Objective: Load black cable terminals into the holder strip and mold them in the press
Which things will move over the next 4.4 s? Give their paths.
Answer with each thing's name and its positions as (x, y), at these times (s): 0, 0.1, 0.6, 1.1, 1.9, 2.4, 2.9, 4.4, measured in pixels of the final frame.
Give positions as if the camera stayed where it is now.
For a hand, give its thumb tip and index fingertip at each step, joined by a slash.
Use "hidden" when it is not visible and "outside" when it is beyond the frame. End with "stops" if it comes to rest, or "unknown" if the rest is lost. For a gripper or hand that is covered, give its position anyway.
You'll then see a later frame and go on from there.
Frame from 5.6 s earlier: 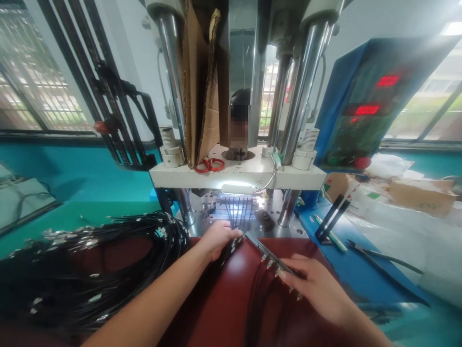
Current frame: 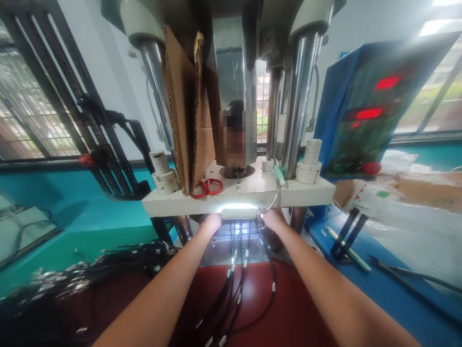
left hand: (226, 216)/(222, 213) (227, 217)/(223, 215) (235, 241)/(234, 235) (236, 243)/(241, 238) (238, 243)/(243, 236) (240, 243)/(245, 237) (236, 242)/(239, 234) (225, 230)/(232, 218)
right hand: (259, 208)/(262, 207) (259, 211)/(261, 210) (255, 219)/(256, 217) (257, 220)/(256, 218) (248, 219)/(252, 220) (243, 221)/(246, 217) (242, 222)/(242, 218) (264, 223)/(261, 216)

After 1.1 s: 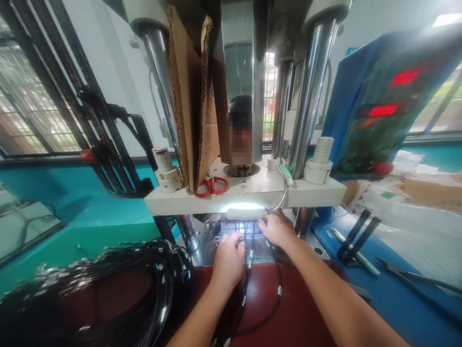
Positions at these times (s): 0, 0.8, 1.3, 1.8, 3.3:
left hand: (240, 243)/(244, 238) (242, 243)/(247, 237) (244, 244)/(249, 237) (240, 242)/(243, 234) (228, 230)/(235, 218)
right hand: (260, 220)/(260, 218) (252, 219)/(255, 220) (247, 221)/(250, 216) (245, 222)/(246, 218) (269, 223)/(265, 216)

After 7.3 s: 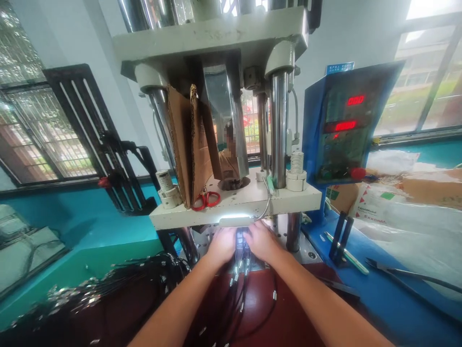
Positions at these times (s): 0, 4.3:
bunch of black cables with metal terminals: (241, 276) (237, 296)
left hand: (239, 235)/(244, 228) (246, 248)/(249, 249)
right hand: (246, 234)/(247, 229) (259, 271)/(256, 282)

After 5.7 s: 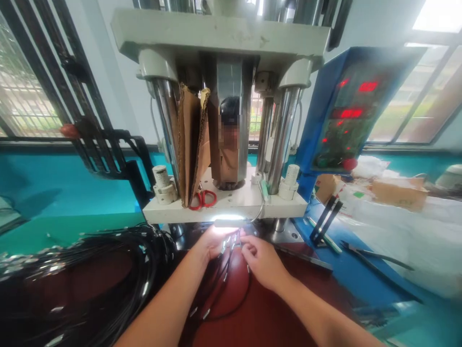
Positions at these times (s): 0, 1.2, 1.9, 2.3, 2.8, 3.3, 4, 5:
bunch of black cables with metal terminals: (225, 267) (227, 264) (226, 264) (224, 266) (226, 271) (224, 274) (222, 274) (221, 276)
left hand: (238, 229)/(239, 226) (239, 230)/(240, 228) (239, 230)/(238, 227) (239, 231)/(239, 227) (240, 253)/(235, 233) unknown
right hand: (245, 248)/(237, 244) (246, 249)/(237, 244) (246, 249)/(238, 240) (247, 239)/(241, 230) (247, 244)/(244, 243) (247, 244)/(246, 240) (238, 252)/(233, 234) (245, 248)/(245, 248)

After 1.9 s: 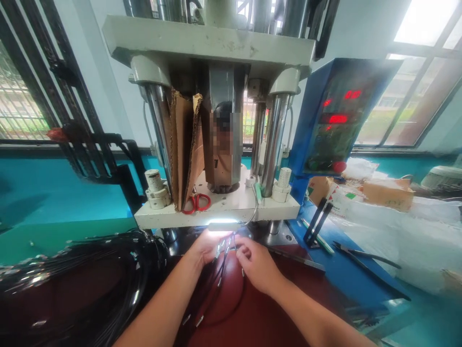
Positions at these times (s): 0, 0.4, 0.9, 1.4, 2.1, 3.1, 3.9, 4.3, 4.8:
bunch of black cables with metal terminals: (220, 269) (219, 271) (221, 276) (218, 279) (216, 280) (215, 281) (216, 278) stops
left hand: (234, 233)/(233, 231) (234, 234)/(234, 230) (234, 257)/(230, 237) unknown
right hand: (240, 252)/(233, 244) (242, 243)/(235, 233) (242, 248)/(239, 247) (242, 248)/(241, 244) (232, 256)/(227, 238) (240, 252)/(240, 252) (232, 263)/(233, 271) stops

